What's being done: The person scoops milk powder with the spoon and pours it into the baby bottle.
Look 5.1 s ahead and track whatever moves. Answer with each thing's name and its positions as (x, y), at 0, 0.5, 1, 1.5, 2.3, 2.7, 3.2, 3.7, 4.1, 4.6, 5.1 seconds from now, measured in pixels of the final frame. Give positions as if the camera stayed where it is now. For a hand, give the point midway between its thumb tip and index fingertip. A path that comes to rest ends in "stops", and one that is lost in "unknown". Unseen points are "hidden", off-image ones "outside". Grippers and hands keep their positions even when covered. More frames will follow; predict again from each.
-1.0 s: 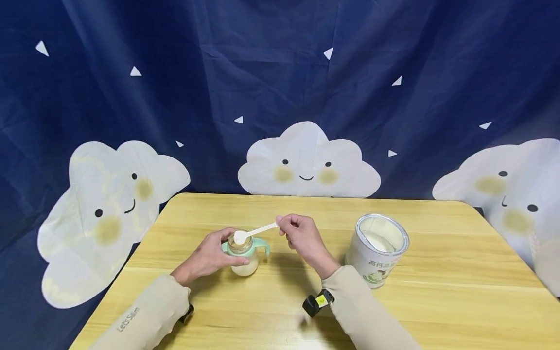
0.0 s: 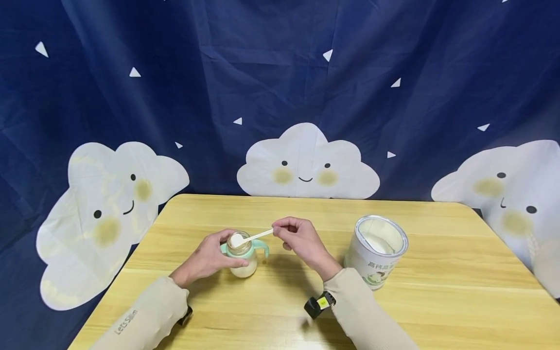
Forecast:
white plastic measuring spoon: (254, 237) (256, 236) (259, 234) (273, 223) (309, 219) (334, 216) (360, 218) (383, 220) (392, 224) (389, 234) (387, 236)
right hand: (271, 231) (273, 231) (277, 226) (293, 213) (331, 207) (358, 207) (385, 212) (409, 215) (417, 219) (413, 223) (401, 227)

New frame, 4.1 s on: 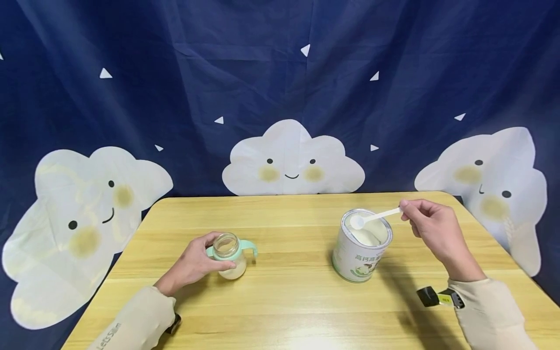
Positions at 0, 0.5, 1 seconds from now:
white plastic measuring spoon: (376, 217) (374, 226) (372, 229)
right hand: (401, 210) (397, 215) (386, 219)

